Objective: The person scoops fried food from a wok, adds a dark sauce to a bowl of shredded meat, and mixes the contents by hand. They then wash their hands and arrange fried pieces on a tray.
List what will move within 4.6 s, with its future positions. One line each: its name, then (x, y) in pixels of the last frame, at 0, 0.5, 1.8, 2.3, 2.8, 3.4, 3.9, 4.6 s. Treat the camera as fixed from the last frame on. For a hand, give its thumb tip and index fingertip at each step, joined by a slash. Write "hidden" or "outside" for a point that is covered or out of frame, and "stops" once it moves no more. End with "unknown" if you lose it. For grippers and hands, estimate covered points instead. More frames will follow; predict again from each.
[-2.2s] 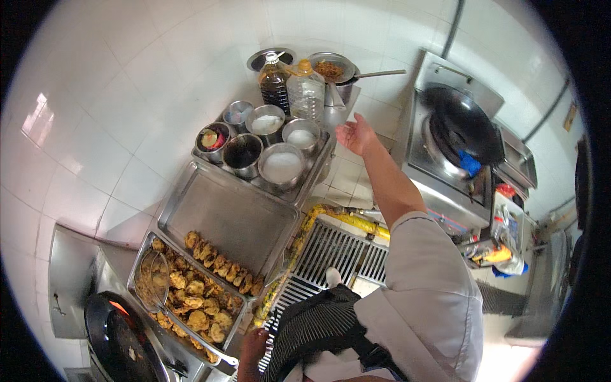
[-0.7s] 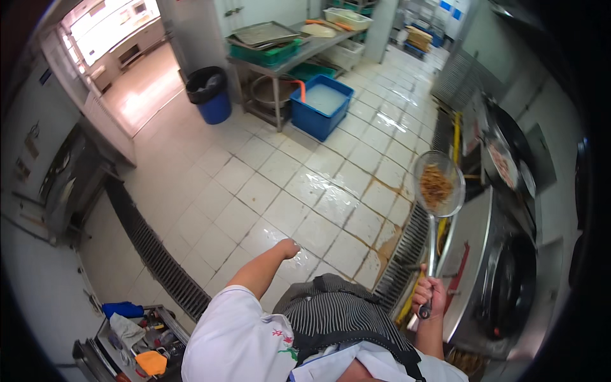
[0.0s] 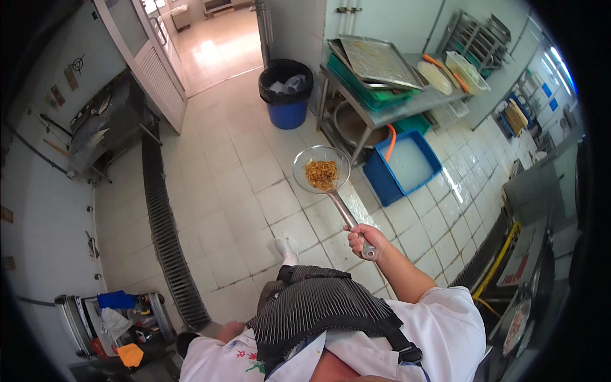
fine mesh metal skimmer: (322, 169) (292, 32) (276, 31) (308, 118) (405, 328) outside hidden outside
left hand: (243, 326)/(241, 325) (234, 206)/(234, 210) (221, 186)/(220, 191) (227, 166)/(232, 168) (312, 227)/(315, 227) (396, 308)/(396, 299) (414, 322)/(413, 320) (437, 334)/(434, 331)
right hand: (354, 229)/(347, 227) (316, 90)/(316, 90) (287, 73)/(286, 76) (295, 179)/(295, 184) (330, 335)/(326, 335) outside outside outside

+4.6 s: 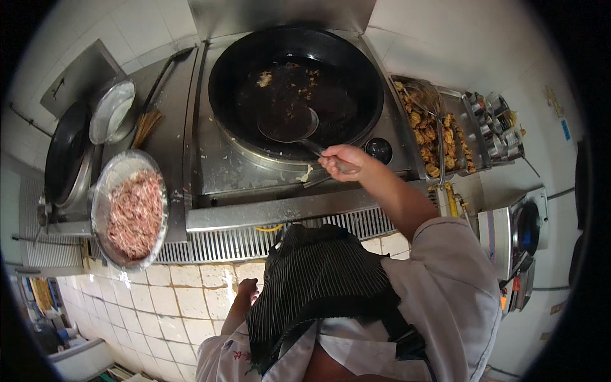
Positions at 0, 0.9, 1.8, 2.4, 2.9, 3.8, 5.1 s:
fine mesh metal skimmer: (288, 120) (329, 71) (262, 69) (316, 65) (276, 86) (321, 82) (329, 47)
left hand: (256, 281)/(258, 286) (269, 281)/(267, 282) (272, 284)/(270, 288) (269, 278)/(268, 283) (270, 283)/(268, 285) (274, 285)/(273, 289) (266, 276)/(267, 280)
right hand: (325, 152)/(328, 158) (339, 96)/(341, 98) (283, 112)/(287, 116) (341, 106)/(343, 108) (321, 123)/(326, 127) (351, 125)/(355, 129) (359, 93)/(360, 96)

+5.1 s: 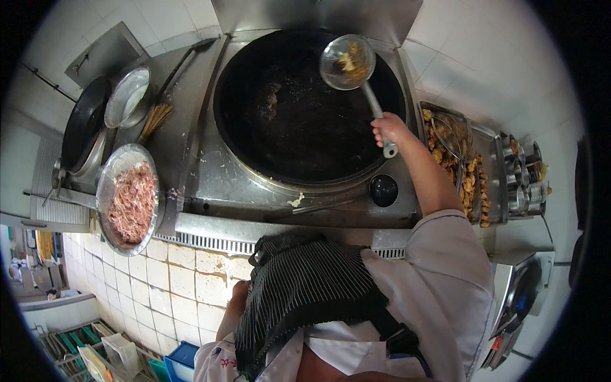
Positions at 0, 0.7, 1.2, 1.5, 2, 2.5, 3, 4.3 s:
fine mesh metal skimmer: (347, 62) (306, 88) (260, 103) (273, 96) (366, 76) (332, 112) (280, 126) (345, 146)
left hand: (249, 280)/(250, 283) (256, 289)/(255, 293) (252, 291)/(252, 290) (250, 285)/(251, 283) (256, 289)/(255, 285) (254, 285)/(255, 286) (264, 290)/(264, 293) (270, 285)/(267, 285)
right hand: (373, 122)/(374, 125) (317, 144)/(320, 147) (291, 156)/(297, 163) (313, 151)/(320, 159) (397, 146)/(398, 140) (365, 167)/(369, 168) (326, 181)/(331, 181) (369, 232)/(364, 228)

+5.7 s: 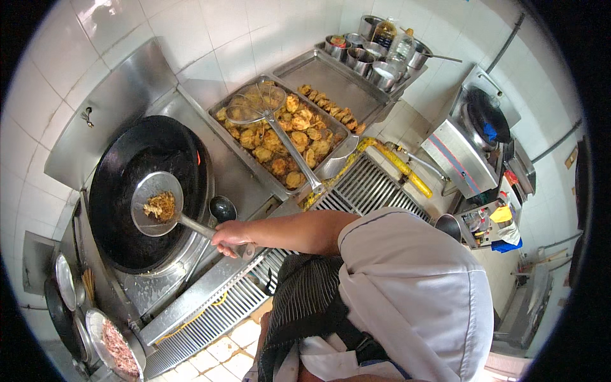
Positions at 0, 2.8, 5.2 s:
fine mesh metal skimmer: (158, 203) (421, 41) hidden
large dark soy sauce bottle with yellow label: (384, 36) (384, 36) (327, 148)
left hand: (273, 314)/(274, 312) (316, 261)/(313, 264) (338, 194)/(330, 179)
right hand: (213, 242)/(222, 250) (416, 122)/(417, 120) (389, 10)/(363, 24)

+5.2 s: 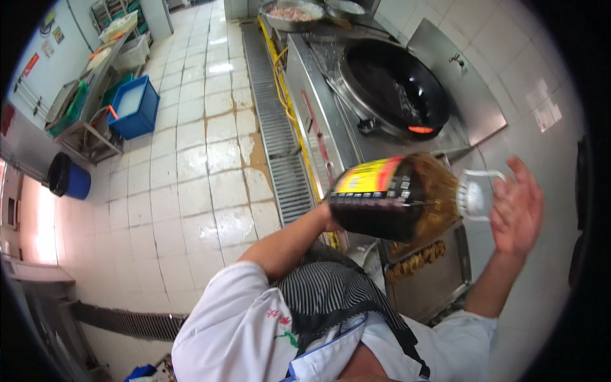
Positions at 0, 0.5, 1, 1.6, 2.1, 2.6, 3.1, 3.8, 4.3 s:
large dark soy sauce bottle with yellow label: (401, 198) (260, 43) (228, 4) outside outside outside outside outside outside
left hand: (357, 191)/(369, 199) (236, 82)/(252, 80) (218, 36)/(225, 37) outside outside outside outside outside outside
right hand: (533, 186)/(514, 165) (278, 27)/(273, 18) (228, 6)/(230, 1) outside outside outside outside outside outside

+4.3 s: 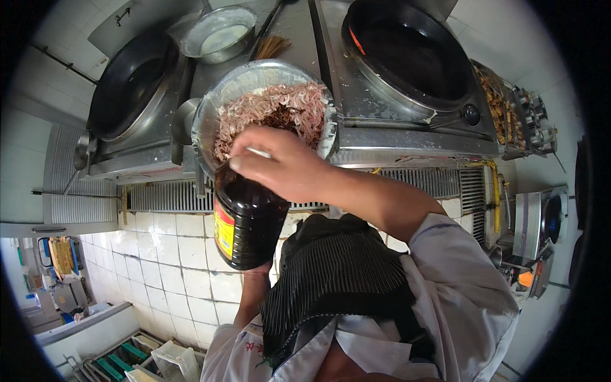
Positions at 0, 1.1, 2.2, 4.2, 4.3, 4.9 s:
large dark soy sauce bottle with yellow label: (248, 215) (493, 242) (551, 193) hidden hidden hidden
left hand: (239, 224)/(246, 199) (357, 229)/(352, 224) (456, 193)/(450, 190) (495, 215)/(491, 220) (492, 218)/(488, 222) (472, 253)/(470, 254)
right hand: (232, 167)/(235, 160) (505, 234)/(500, 234) (559, 199)/(557, 199) (538, 87)/(539, 83) (535, 83)/(535, 79) (508, 86)/(504, 83)

